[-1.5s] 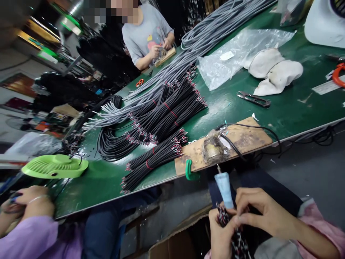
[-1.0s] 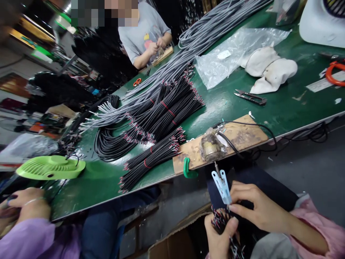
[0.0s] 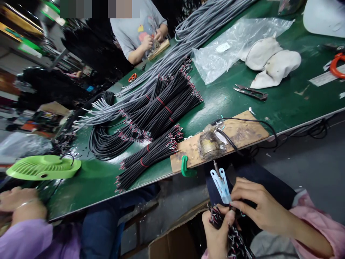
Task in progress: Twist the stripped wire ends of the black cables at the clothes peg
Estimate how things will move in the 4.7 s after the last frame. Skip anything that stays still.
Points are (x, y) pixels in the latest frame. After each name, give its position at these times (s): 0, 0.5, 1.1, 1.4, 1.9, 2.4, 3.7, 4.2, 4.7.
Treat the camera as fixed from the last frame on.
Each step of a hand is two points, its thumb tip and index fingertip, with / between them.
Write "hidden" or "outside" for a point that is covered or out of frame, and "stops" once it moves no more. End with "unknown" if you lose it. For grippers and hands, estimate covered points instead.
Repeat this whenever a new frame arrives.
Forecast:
bunch of black cables with stripped ends: (224, 223) (222, 224) (222, 221) (222, 219) (222, 221) (209, 230) (209, 217) (212, 220) (213, 224)
left hand: (232, 211)/(231, 216) (229, 210)/(227, 220) (232, 211)/(225, 220) (228, 211)/(226, 219) (228, 210)/(227, 216) (231, 223)/(228, 217) (226, 213)/(225, 210) unknown
right hand: (230, 201)/(230, 209) (232, 202)/(231, 208) (228, 203)/(229, 207) (231, 202)/(233, 210) (230, 202)/(234, 211) (216, 168)/(222, 186) (225, 162)/(216, 189) (232, 217)/(223, 212) (229, 199)/(228, 206)

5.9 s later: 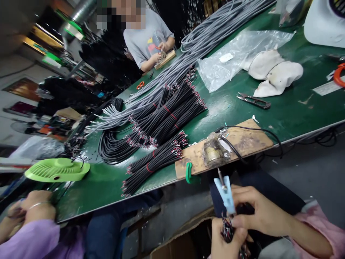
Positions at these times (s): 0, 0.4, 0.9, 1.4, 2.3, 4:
bunch of black cables with stripped ends: (229, 232) (224, 236) (224, 236) (224, 233) (222, 236) (218, 236)
left hand: (241, 228)/(232, 224) (230, 222)/(230, 230) (230, 225)/(231, 234) (231, 223)/(228, 225) (228, 220)/(230, 229) (238, 235)/(233, 231)
right hand: (228, 217)/(232, 220) (230, 211)/(240, 221) (233, 212)/(236, 222) (228, 212)/(236, 222) (233, 210)/(230, 216) (244, 226)/(245, 231)

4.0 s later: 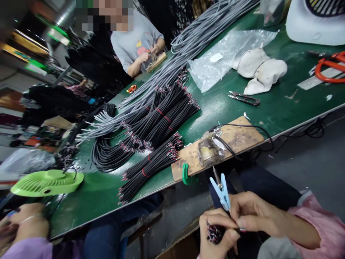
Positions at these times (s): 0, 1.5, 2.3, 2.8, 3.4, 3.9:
bunch of black cables with stripped ends: (217, 234) (224, 227) stops
left hand: (236, 231)/(232, 227) (227, 216)/(220, 217) unknown
right hand: (240, 221)/(242, 226) (229, 211)/(233, 220) (231, 205)/(232, 212) (230, 205)/(231, 215) (230, 203)/(230, 212) (226, 206)/(231, 212)

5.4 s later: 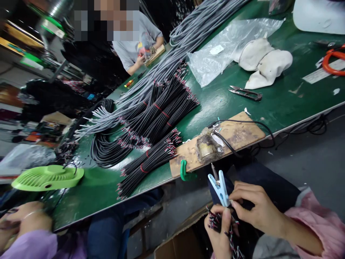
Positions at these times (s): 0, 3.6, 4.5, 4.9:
bunch of black cables with stripped ends: (221, 225) (217, 221) (208, 223) (222, 226)
left hand: (227, 208)/(231, 217) (231, 223)/(231, 220) (227, 210)/(226, 214) unknown
right hand: (232, 200)/(230, 208) (234, 215)/(235, 218) (223, 167)/(211, 185) (226, 223)/(228, 217)

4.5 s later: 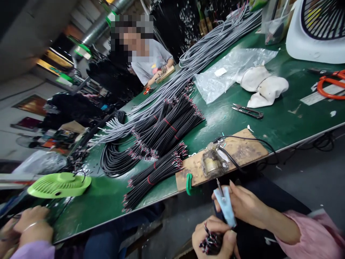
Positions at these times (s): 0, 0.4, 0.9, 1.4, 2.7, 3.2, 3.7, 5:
bunch of black cables with stripped ends: (212, 243) (228, 248) outside outside outside outside outside (212, 245)
right hand: (227, 183)/(215, 201) (231, 244)/(233, 238) (233, 241)/(233, 246) (242, 239)/(240, 251) (238, 226)/(246, 242) (239, 228)/(237, 237) (239, 235)/(240, 243) (220, 195)/(225, 209)

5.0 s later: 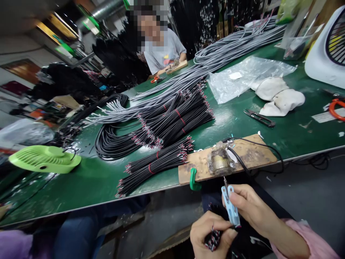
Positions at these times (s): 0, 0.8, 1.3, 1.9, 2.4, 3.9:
bunch of black cables with stripped ends: (213, 240) (224, 250) (222, 257) (223, 256) (223, 255) (217, 244)
left hand: (237, 230)/(235, 230) (235, 239)/(231, 242) (231, 242)/(231, 252) (236, 239)/(233, 248) (230, 235)/(234, 247) (237, 230)/(235, 232)
right hand: (229, 193)/(229, 207) (233, 238)/(234, 239) (233, 227)/(241, 241) (232, 231)/(234, 233) (237, 224)/(237, 234) (237, 182)/(230, 202)

